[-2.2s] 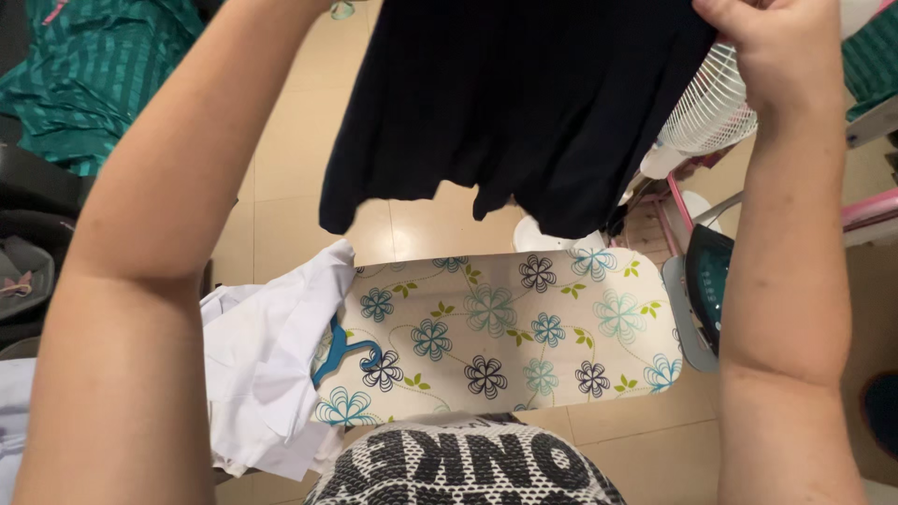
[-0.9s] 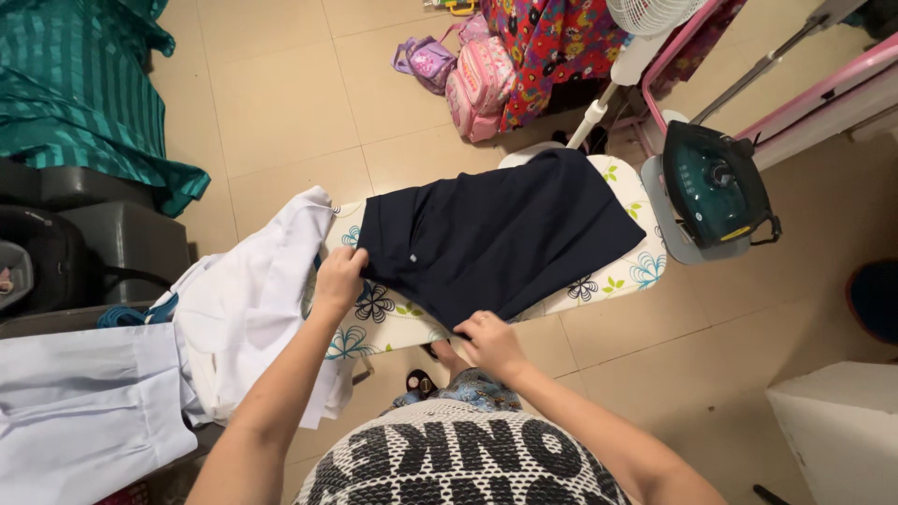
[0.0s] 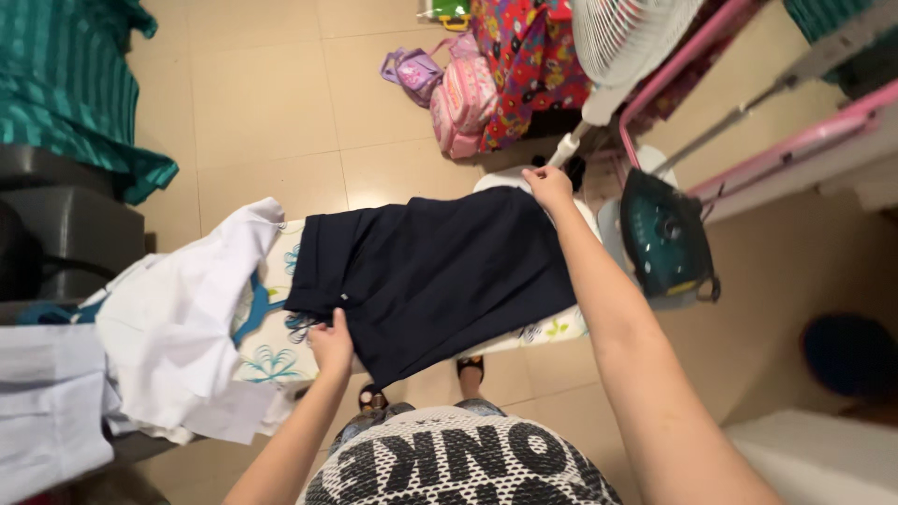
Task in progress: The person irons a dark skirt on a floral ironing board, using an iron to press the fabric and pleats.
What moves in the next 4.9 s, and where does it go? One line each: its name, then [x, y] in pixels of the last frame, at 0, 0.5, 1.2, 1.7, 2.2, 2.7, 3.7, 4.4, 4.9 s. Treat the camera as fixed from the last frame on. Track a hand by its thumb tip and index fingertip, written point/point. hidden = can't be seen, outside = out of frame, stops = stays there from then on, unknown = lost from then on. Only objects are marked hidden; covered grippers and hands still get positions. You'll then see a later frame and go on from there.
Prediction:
dark navy pleated skirt: [435, 278] [428, 280] [429, 272] [415, 271] [407, 267] [411, 270] [409, 270] [389, 267] [393, 272]
teal and black steam iron: [666, 236] [666, 236] [666, 236] [666, 236] [659, 224] [703, 222] hidden [436, 229] [424, 228]
left hand: [340, 309]/[327, 323] [319, 302]/[299, 323] [316, 312]/[306, 326] [336, 313]/[299, 323] [333, 312]/[295, 324] [334, 314]/[301, 326] [327, 322]/[305, 334] [334, 325]/[328, 339] [332, 320]/[332, 330]
right hand: [517, 171]/[529, 175] [500, 188]/[514, 189] [520, 178]/[528, 171] [687, 211]/[722, 214] [656, 228]/[662, 230] [714, 228]/[726, 230] unknown

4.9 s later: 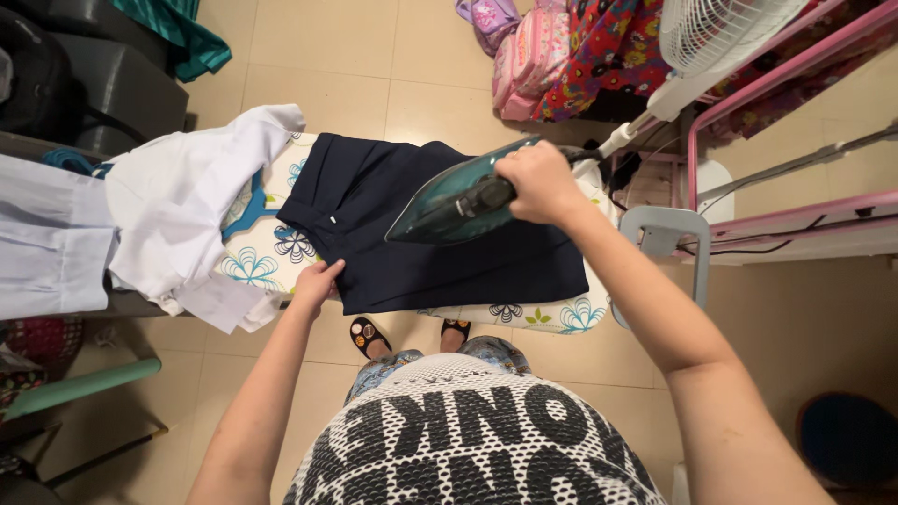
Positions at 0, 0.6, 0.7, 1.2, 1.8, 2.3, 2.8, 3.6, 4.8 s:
dark navy pleated skirt: [414, 231] [398, 228] [391, 229] [396, 223] [420, 239] [427, 238] [431, 231] [412, 217] [405, 225]
teal and black steam iron: [474, 201] [465, 203] [448, 210] [451, 235] [514, 229] [569, 219] [607, 177] [458, 228] [452, 250]
left hand: [342, 262]/[340, 272] [338, 250]/[337, 246] [337, 251]/[337, 246] [332, 268]/[320, 275] [339, 271]/[328, 279] [340, 270]/[330, 278] [337, 270]/[326, 272] [329, 270]/[337, 285] [341, 272]/[328, 284]
right hand: [513, 193]/[508, 182] [507, 195]/[500, 184] [489, 204]/[483, 194] [483, 243]/[474, 228] [559, 237]/[548, 223] [605, 224]/[598, 212] [661, 180]/[657, 175] [491, 228]/[482, 215] [484, 247]/[477, 237]

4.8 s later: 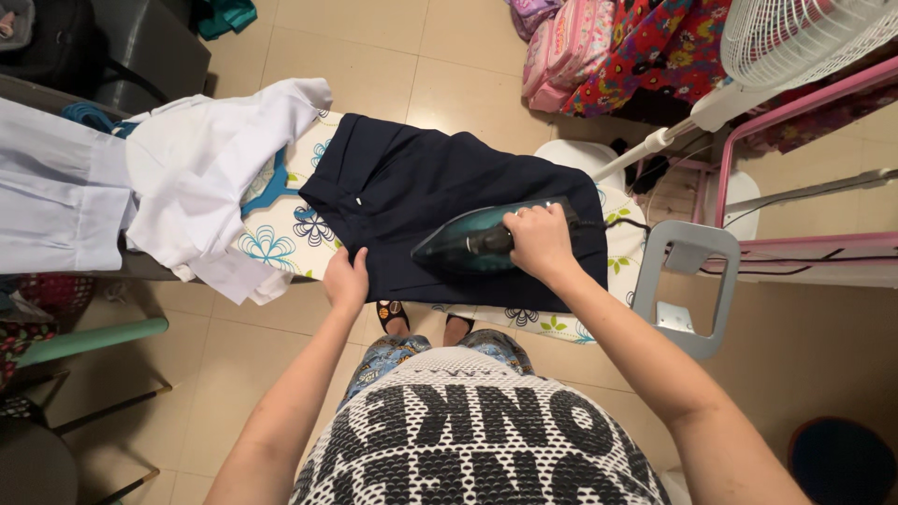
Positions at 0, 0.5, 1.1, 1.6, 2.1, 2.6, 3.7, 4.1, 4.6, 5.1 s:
dark navy pleated skirt: [435, 208] [435, 204] [439, 207] [441, 220] [446, 226] [447, 226] [451, 228] [437, 226] [431, 224] [418, 232]
teal and black steam iron: [491, 240] [493, 238] [501, 236] [528, 234] [541, 234] [542, 236] [619, 222] [634, 204] [533, 197] [477, 218]
left hand: [366, 250]/[352, 261] [362, 251]/[351, 258] [362, 253]/[351, 261] [370, 261]/[357, 270] [362, 260]/[351, 270] [362, 259]/[350, 268] [358, 256]/[346, 265] [338, 249]/[322, 259] [344, 216]/[336, 219] [334, 232]/[315, 230]
right hand: [519, 239]/[514, 229] [523, 241]/[519, 232] [535, 236]/[529, 228] [564, 239]/[558, 231] [571, 239]/[564, 231] [578, 237]/[569, 228] [661, 224]/[655, 215] [681, 208]/[676, 200] [580, 196]/[572, 184] [510, 216]/[504, 206]

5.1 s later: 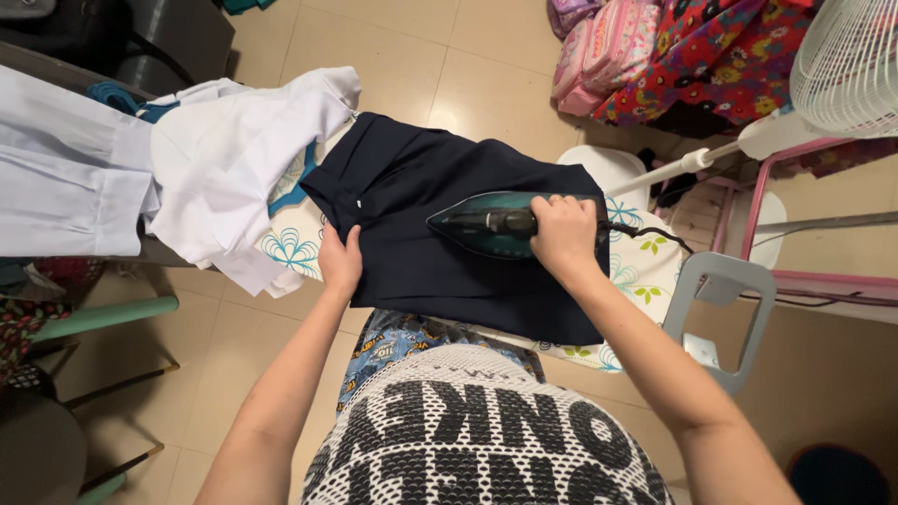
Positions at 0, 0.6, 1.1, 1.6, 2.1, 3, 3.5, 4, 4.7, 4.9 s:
dark navy pleated skirt: [442, 231] [460, 230] [453, 230] [433, 223] [432, 226] [432, 221] [427, 220] stops
teal and black steam iron: [509, 226] [594, 217] [628, 220] [652, 215] [551, 245] [571, 252] [582, 248] [590, 251] [601, 171] [535, 217]
left hand: [357, 226]/[338, 222] [357, 228]/[338, 233] [352, 225]/[333, 228] [328, 219]/[309, 216] [338, 237]/[313, 247] [336, 234]/[311, 244] [334, 234]/[310, 245] [335, 235]/[309, 244] [329, 237]/[305, 244] [319, 234]/[310, 242]
right hand: [544, 227]/[539, 215] [629, 222]/[630, 205] [670, 217]/[670, 210] [691, 217]/[690, 206] [598, 244]/[592, 231] [608, 260]/[603, 247] [619, 261]/[615, 243] [635, 252]/[626, 234] [660, 180]/[655, 172] [594, 213]/[587, 198]

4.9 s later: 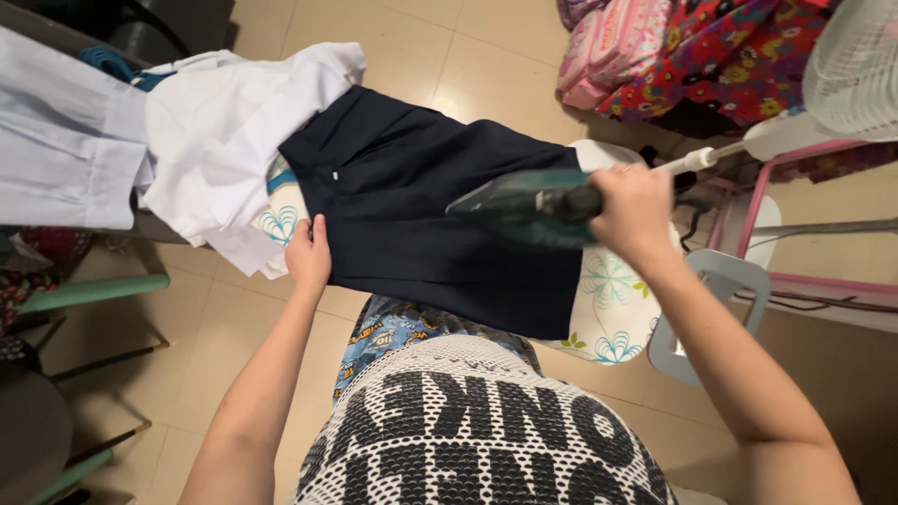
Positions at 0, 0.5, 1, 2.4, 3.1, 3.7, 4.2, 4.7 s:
teal and black steam iron: [543, 208] [476, 237] [480, 239] [544, 214] [614, 213] [543, 240] [527, 255] [531, 258]
right hand: [603, 206]/[597, 190] [511, 245]/[510, 226] [510, 247]/[508, 234] [575, 218]/[582, 207] [635, 215]/[648, 209] [584, 250]/[585, 233] [558, 266]/[558, 253] [563, 269]/[560, 255]

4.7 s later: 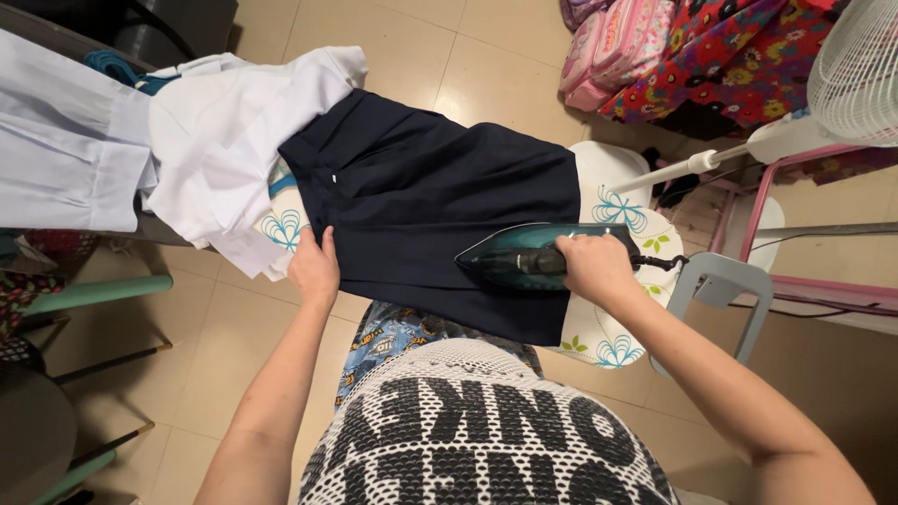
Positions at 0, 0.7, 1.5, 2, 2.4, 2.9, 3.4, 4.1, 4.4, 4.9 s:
dark navy pleated skirt: [435, 217] [435, 217] [451, 79] [429, 132] [421, 152] [417, 156] [443, 166] [455, 188] [461, 179] [532, 74]
teal and black steam iron: [537, 258] [559, 247] [682, 191] [702, 220] [708, 222] [704, 211] [723, 220] [718, 208] [721, 206] [771, 187]
left hand: [328, 228]/[312, 234] [325, 224]/[301, 228] outside unknown
right hand: [570, 269]/[567, 255] [599, 257]/[593, 244] [714, 197]/[732, 179] [736, 233]/[752, 209] [741, 236]/[759, 213] [740, 224]/[757, 202] [757, 235]/[776, 208] [761, 224]/[780, 198] [773, 215]/[792, 192] [842, 212]/[871, 197]

